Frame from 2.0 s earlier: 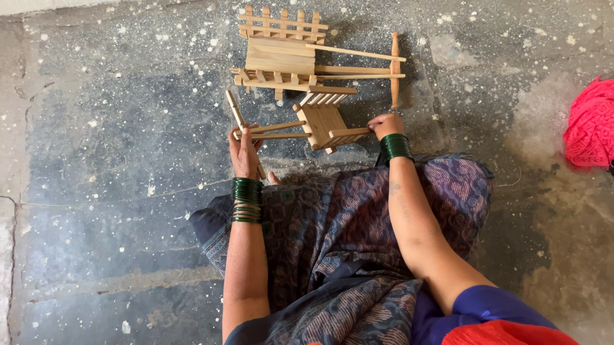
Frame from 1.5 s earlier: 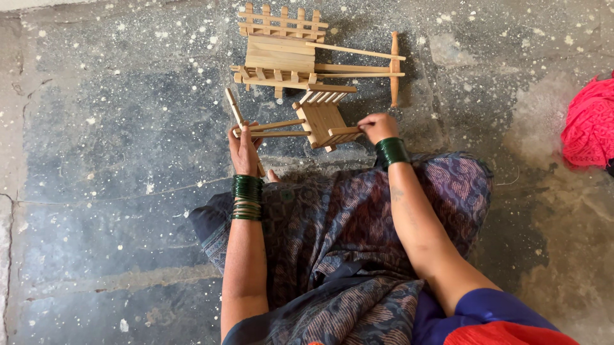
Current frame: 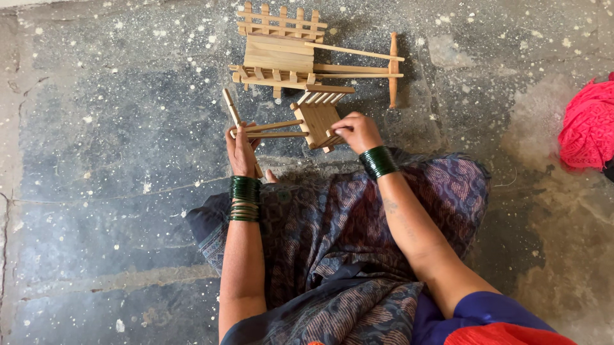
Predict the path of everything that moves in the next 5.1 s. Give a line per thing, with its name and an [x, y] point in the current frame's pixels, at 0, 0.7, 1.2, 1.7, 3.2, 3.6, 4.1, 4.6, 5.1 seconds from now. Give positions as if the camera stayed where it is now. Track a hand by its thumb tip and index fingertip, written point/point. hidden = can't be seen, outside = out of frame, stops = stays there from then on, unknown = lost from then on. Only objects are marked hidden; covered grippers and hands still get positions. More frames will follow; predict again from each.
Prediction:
right hand: [336, 130]/[334, 127] [366, 119]/[364, 116] [336, 129]/[333, 125] [345, 126]/[342, 125] [330, 130]/[328, 128] [328, 134]/[329, 134] [327, 130]/[329, 130] [336, 128]/[336, 127] [349, 125]/[345, 122]

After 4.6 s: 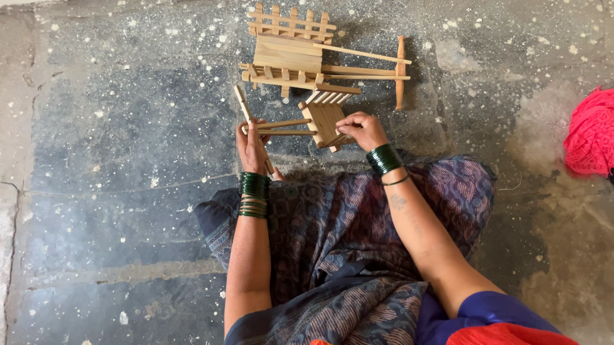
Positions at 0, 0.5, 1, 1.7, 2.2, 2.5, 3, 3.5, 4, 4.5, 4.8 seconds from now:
left hand: [250, 123]/[254, 120] [247, 122]/[252, 118] [246, 120]/[228, 107] [234, 127]/[234, 113] [259, 129]/[249, 112] [256, 128]/[246, 119] [254, 127]/[257, 121] [249, 121]/[254, 113] [251, 119]/[257, 113] stops
right hand: [342, 129]/[341, 128] [354, 127]/[351, 124] [373, 120]/[369, 120] [392, 100]/[389, 97] [393, 98]/[390, 98] [389, 93]/[386, 91] [365, 95]/[364, 91] [344, 115]/[339, 116] [344, 98]/[340, 100] [342, 89]/[337, 91] [345, 111]/[342, 113]

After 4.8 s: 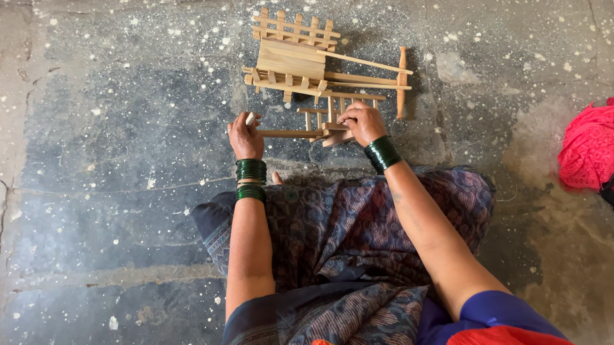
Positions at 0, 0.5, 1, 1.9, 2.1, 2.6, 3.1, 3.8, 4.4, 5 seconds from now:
left hand: [250, 119]/[257, 117] [249, 125]/[257, 119] [249, 130]/[261, 120] [248, 128]/[258, 120] [248, 131]/[258, 121] stops
right hand: [344, 118]/[342, 120] [335, 99]/[332, 102] [335, 106]/[331, 108] [335, 120]/[332, 122] [355, 107]/[353, 108] [358, 126]/[356, 126] [356, 108]/[353, 109] [364, 106]/[364, 104] [352, 129]/[352, 129] [355, 125]/[354, 124]

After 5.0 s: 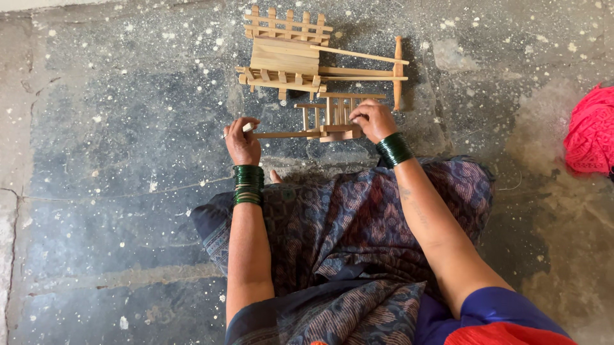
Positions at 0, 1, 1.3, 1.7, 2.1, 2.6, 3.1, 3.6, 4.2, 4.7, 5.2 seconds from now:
left hand: [245, 132]/[256, 123] [246, 132]/[256, 122] [246, 132]/[257, 121] [248, 132]/[257, 121] [248, 135]/[259, 123] [246, 132]/[256, 123] [247, 131]/[256, 123] [246, 128]/[254, 123] [250, 126]/[255, 120] [252, 126]/[253, 118] [263, 120]/[254, 112]
right hand: [355, 119]/[353, 118] [368, 107]/[367, 105] [363, 106]/[369, 104] [361, 113]/[370, 106] [364, 104]/[369, 104] [380, 103]/[384, 100] [372, 109]/[375, 108] [377, 115]/[378, 109] [371, 110]/[369, 108] [374, 107]/[376, 105] [376, 107]/[376, 105]

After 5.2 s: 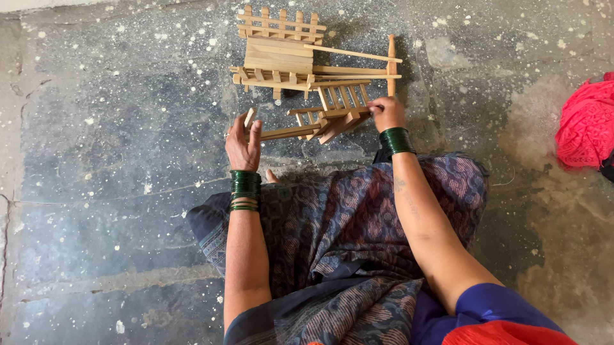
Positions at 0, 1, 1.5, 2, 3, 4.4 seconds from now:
small wooden toy cart with ladder-like rails: [322, 119] [322, 120] [321, 120] [320, 121] [323, 124] [307, 120]
left hand: [258, 120]/[249, 112] [251, 119]/[252, 112] [252, 119]/[252, 112] [253, 120]/[254, 114] [241, 127]/[242, 120] [230, 132]/[226, 108]
right hand: [371, 106]/[371, 104] [358, 112]/[357, 111] [341, 113]/[342, 113] [335, 112]/[336, 111] [348, 123]/[350, 119] [316, 90]/[316, 90]

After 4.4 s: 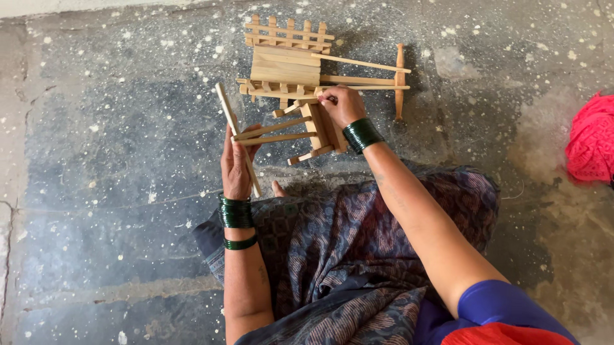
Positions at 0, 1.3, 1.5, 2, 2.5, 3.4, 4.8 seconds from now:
right hand: [321, 97]/[321, 97] [328, 112]/[327, 111] [330, 114]/[327, 115] [330, 97]/[329, 97] [339, 128]/[333, 128] [338, 123]/[333, 128] [332, 112]/[329, 115]

